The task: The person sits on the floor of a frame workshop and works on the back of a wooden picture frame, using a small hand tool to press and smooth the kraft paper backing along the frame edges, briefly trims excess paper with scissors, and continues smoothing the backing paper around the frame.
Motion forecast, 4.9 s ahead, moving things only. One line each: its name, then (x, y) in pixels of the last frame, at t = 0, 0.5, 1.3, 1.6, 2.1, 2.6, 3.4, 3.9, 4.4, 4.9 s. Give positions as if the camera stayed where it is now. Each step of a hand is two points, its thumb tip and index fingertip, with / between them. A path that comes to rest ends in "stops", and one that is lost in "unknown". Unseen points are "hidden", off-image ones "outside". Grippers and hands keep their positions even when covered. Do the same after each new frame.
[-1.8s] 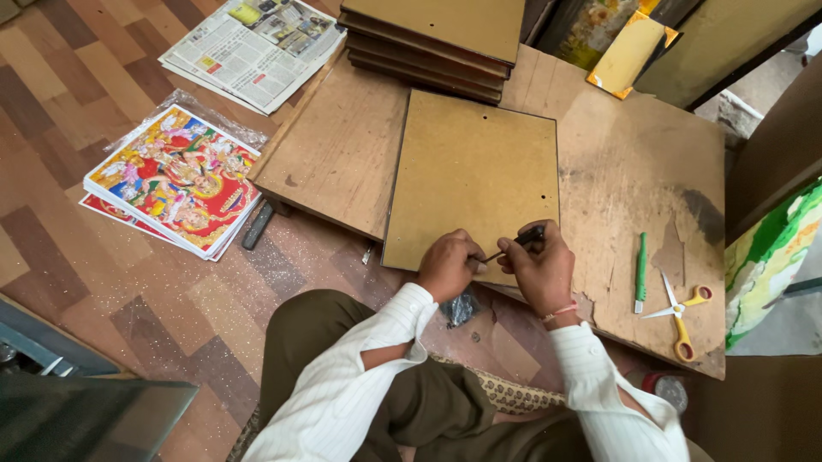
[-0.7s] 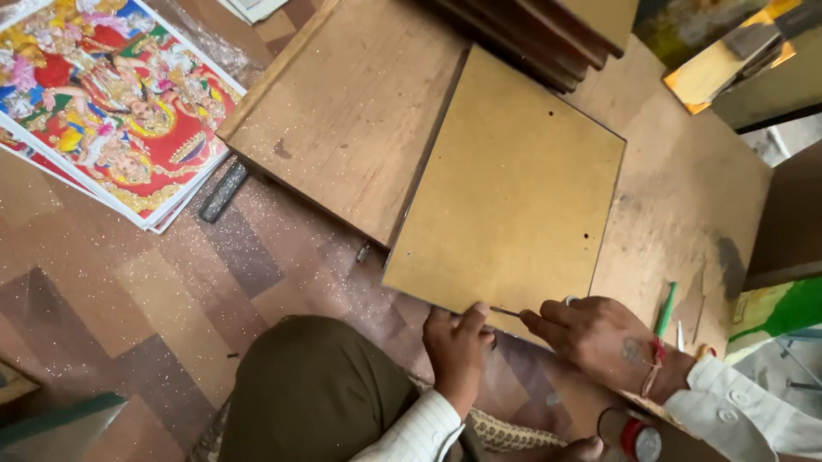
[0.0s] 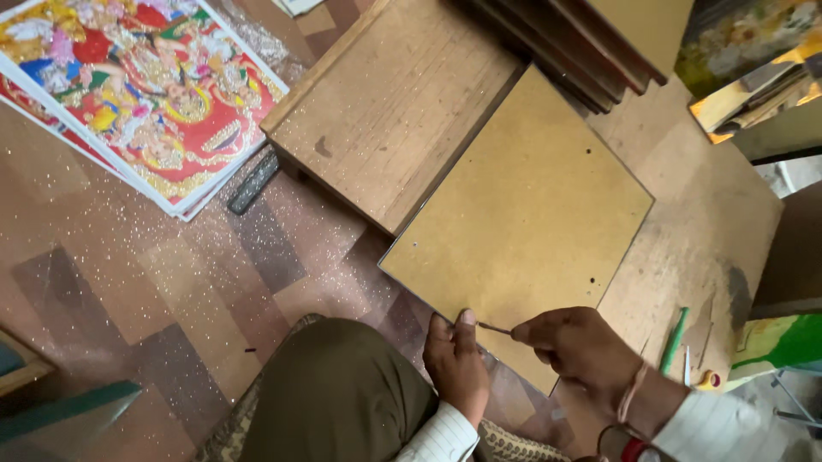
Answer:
small black-handled screwdriver: (514, 334) (551, 332) (559, 346) (552, 341) (552, 334) stops
picture frame with brown backing: (527, 225) (545, 224) stops
left hand: (470, 315)/(471, 317) (507, 317)/(508, 325) (513, 329)/(510, 325) (515, 328)/(510, 328) (515, 326)/(511, 322) (522, 325)/(512, 323) (546, 333)/(553, 339) (522, 324)/(515, 336) stops
right hand: (526, 331)/(522, 338) (559, 347)/(545, 329) (554, 353)/(547, 334) (554, 356)/(540, 335) (565, 335)/(553, 336) (555, 341)/(554, 331) (561, 337)/(561, 312) (595, 377)/(550, 324) (563, 337)/(563, 330) (560, 334)/(561, 329)

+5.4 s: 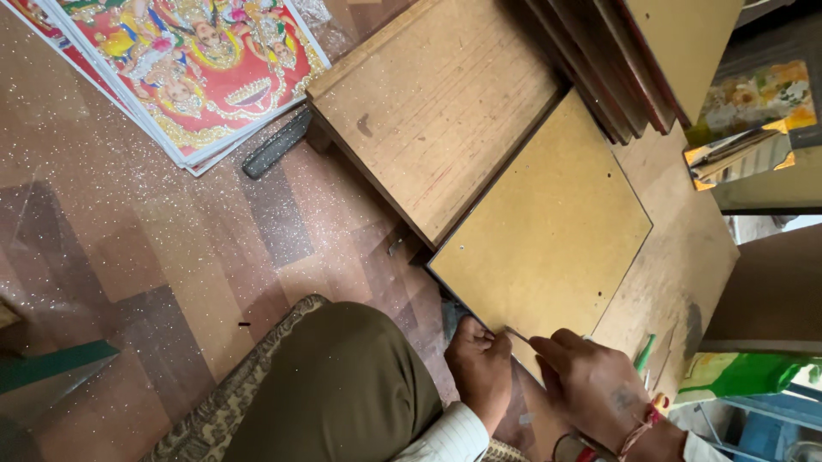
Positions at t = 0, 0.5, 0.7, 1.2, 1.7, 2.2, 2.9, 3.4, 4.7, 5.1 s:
small black-handled screwdriver: (537, 346) (544, 345) (542, 343) (541, 346) (538, 347) (539, 343) (539, 345) (541, 345) (537, 342) (558, 353)
right hand: (540, 365)/(529, 335) (554, 338)/(542, 345) (546, 337)/(549, 330) (547, 351)/(540, 338) (542, 378)/(538, 360) (545, 348)/(541, 348) (539, 355)/(533, 346) (532, 348)/(537, 340) (533, 346)/(536, 345) (535, 341)/(541, 353)

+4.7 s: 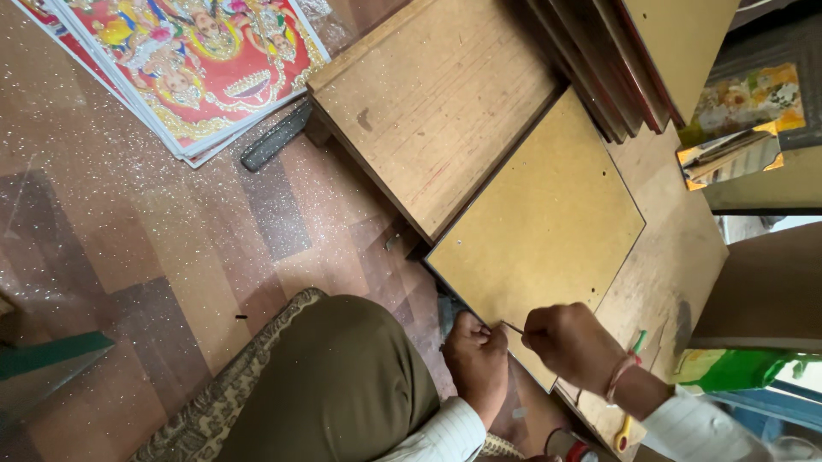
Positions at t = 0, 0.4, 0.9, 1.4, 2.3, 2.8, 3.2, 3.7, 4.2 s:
small black-handled screwdriver: (530, 336) (550, 347) (546, 352) (554, 362) (542, 355) (541, 351) (545, 357) (543, 355) (542, 349)
right hand: (526, 341)/(528, 340) (528, 335)/(534, 348) (541, 363)/(543, 342) (555, 374)/(559, 357) (547, 368)/(543, 353) (549, 370)/(544, 351) (551, 372)/(548, 353) (551, 369)/(544, 352) (549, 362)/(546, 350)

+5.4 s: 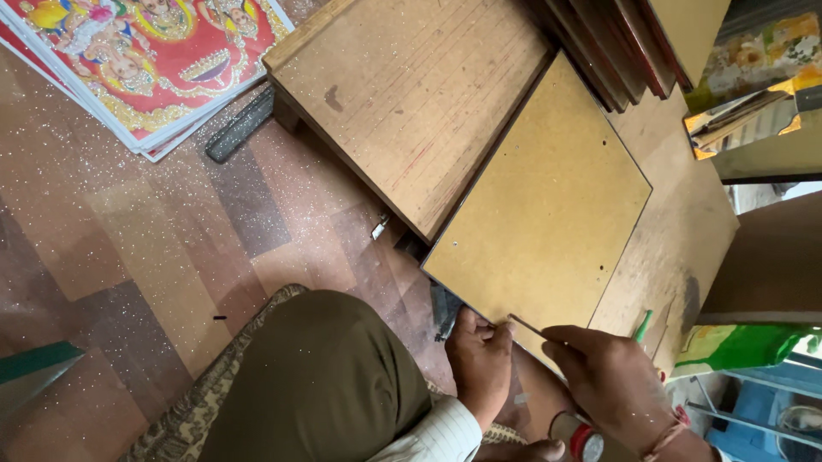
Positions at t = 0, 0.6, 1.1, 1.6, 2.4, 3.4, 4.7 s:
right hand: (546, 348)/(546, 334) (549, 357)/(539, 332) (546, 355)/(542, 332) (545, 350)/(539, 329) (551, 328)/(551, 337) (550, 331)/(546, 349) (539, 344)/(530, 327)

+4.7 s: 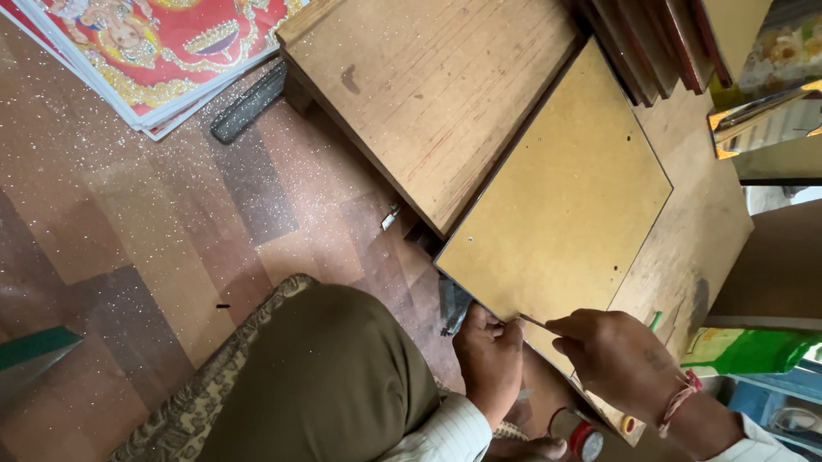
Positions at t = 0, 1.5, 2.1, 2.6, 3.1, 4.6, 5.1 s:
small black-handled screwdriver: (552, 329) (557, 331) (551, 332) (548, 329) (568, 344) (563, 381) (580, 426)
picture frame with brown backing: (563, 208) (564, 208) (561, 207) (564, 208) (563, 207) (577, 223) (582, 227)
left hand: (517, 318)/(510, 310) (513, 318)/(508, 306) (514, 319)/(508, 310) (515, 316)/(510, 308) (514, 317)/(508, 309) (507, 296)/(498, 291) (557, 321)/(541, 306)
right hand: (551, 343)/(542, 325) (557, 326)/(553, 329) (552, 331)/(550, 332) (573, 360)/(557, 343) (550, 329)/(546, 338) (553, 395)/(566, 371) (572, 408)/(589, 395)

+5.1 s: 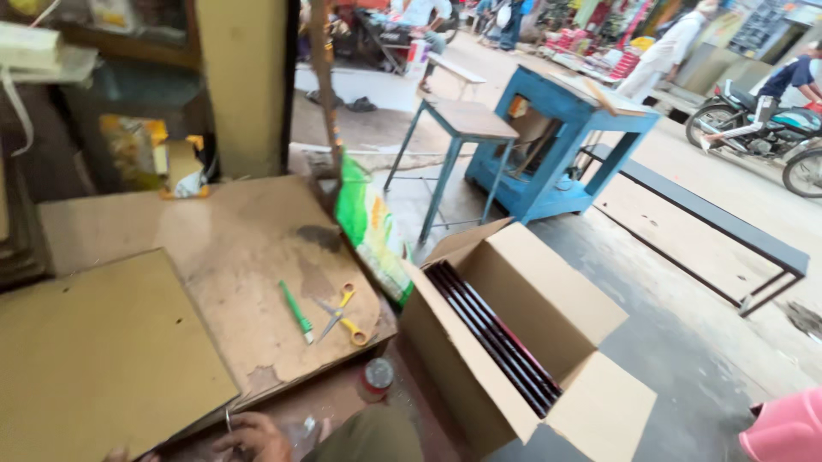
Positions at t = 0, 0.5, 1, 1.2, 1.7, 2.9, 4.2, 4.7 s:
small black-handled screwdriver: (231, 430) (187, 411) (141, 391) (115, 398) (119, 409) (118, 417) (95, 428) (108, 423)
picture frame with brown backing: (90, 366) (68, 395) (44, 379) stops
left hand: (219, 385)/(215, 390) (167, 453)/(159, 444) (107, 428)/(105, 411) (108, 438)/(117, 416) (127, 442)/(134, 427) (123, 449)/(134, 435) (124, 454)/(132, 439) (121, 450)/(122, 438)
right hand: (202, 438)/(191, 421) (234, 422)/(229, 415) (132, 397)/(155, 337) (103, 407)/(109, 361) (129, 406)/(123, 372) (128, 417)/(126, 399) (100, 427)/(91, 408) (93, 437)/(94, 411)

